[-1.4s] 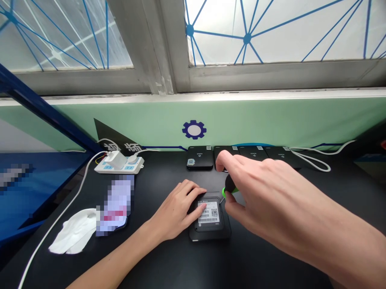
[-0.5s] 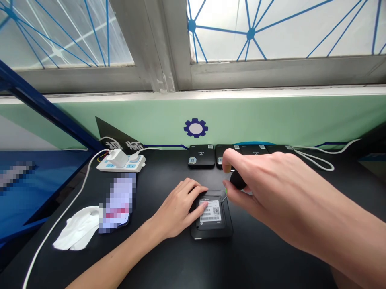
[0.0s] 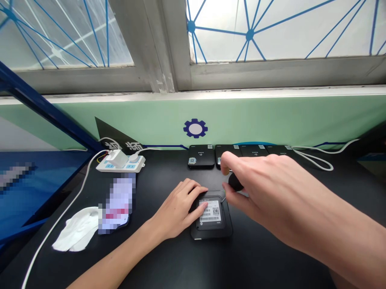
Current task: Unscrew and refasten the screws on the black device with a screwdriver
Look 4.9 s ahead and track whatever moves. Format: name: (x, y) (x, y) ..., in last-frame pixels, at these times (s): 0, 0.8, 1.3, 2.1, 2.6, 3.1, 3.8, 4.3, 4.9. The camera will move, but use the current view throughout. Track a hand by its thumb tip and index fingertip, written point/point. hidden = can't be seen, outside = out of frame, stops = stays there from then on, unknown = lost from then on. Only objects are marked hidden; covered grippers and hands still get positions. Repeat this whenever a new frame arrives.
green and black screwdriver: (234, 183) (236, 184) (235, 186) (234, 187) (232, 190) (232, 186) (232, 192) (235, 188) (235, 190)
left hand: (206, 202)/(209, 193) (214, 231)/(219, 200) stops
right hand: (233, 183)/(240, 191) (232, 188)/(240, 193) (239, 191)/(226, 183) (237, 186)/(229, 182) (230, 189)/(230, 187) (231, 188)/(229, 186) (235, 193)/(226, 192) (242, 191)/(242, 201) (238, 192)/(237, 199)

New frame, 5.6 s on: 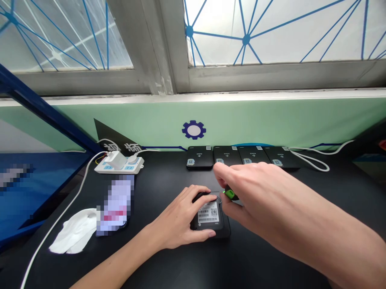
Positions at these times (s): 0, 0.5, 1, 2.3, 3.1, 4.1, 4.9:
green and black screwdriver: (230, 193) (226, 193) (230, 189) (232, 187) (232, 183) (206, 185) (193, 173)
left hand: (213, 232)/(216, 200) (213, 232)/(217, 201) (213, 232)/(216, 200) (212, 233)/(216, 201) (212, 232)/(216, 201) (207, 211)/(204, 199) (201, 252)/(208, 188)
right hand: (231, 190)/(230, 198) (224, 193)/(226, 196) (231, 189)/(222, 184) (232, 186)/(230, 190) (230, 183)/(234, 191) (207, 188)/(202, 189) (177, 177)/(193, 173)

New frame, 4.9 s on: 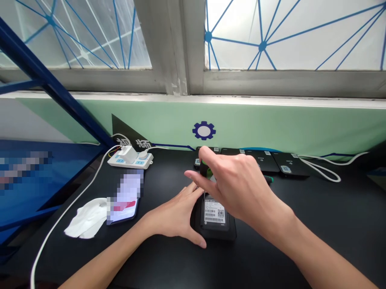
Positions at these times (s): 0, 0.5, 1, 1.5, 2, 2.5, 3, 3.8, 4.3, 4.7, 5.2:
green and black screwdriver: (206, 170) (203, 172) (204, 171) (205, 177) (202, 176) (201, 174) (207, 179) (206, 179) (207, 178) (206, 175) (209, 179)
left hand: (208, 248)/(217, 186) (205, 264)/(217, 193) (207, 251)/(212, 191) (208, 247)/(213, 193) (209, 247)/(213, 191) (211, 247)/(215, 190) stops
right hand: (191, 172)/(206, 169) (199, 173)/(203, 178) (197, 174)/(199, 177) (197, 175)/(204, 179) (199, 177)/(201, 178) (194, 174)/(201, 177) (198, 174)/(208, 179) (199, 175)/(206, 177) (203, 176)/(209, 178) (201, 174)/(208, 179) (206, 173)/(206, 174)

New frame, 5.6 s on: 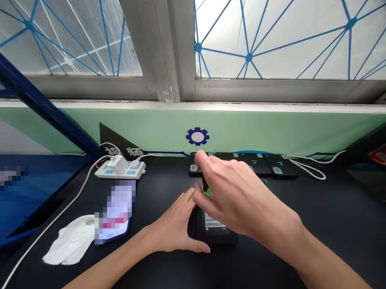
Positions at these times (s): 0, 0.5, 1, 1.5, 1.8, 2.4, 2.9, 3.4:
green and black screwdriver: (206, 187) (205, 182) (204, 189) (202, 188) (203, 186) (207, 183) (211, 180) (216, 177)
left hand: (212, 256)/(211, 195) (212, 257)/(212, 194) (213, 256)/(212, 200) (212, 256)/(213, 194) (213, 257)/(214, 191) (212, 245)/(213, 196) (202, 202)/(203, 203) (192, 192)/(192, 199)
right hand: (200, 181)/(205, 180) (202, 180)/(208, 186) (199, 186)/(206, 188) (198, 184)/(205, 191) (201, 182)/(206, 189) (202, 179)/(207, 183) (204, 178)/(208, 178) (207, 174)/(210, 174)

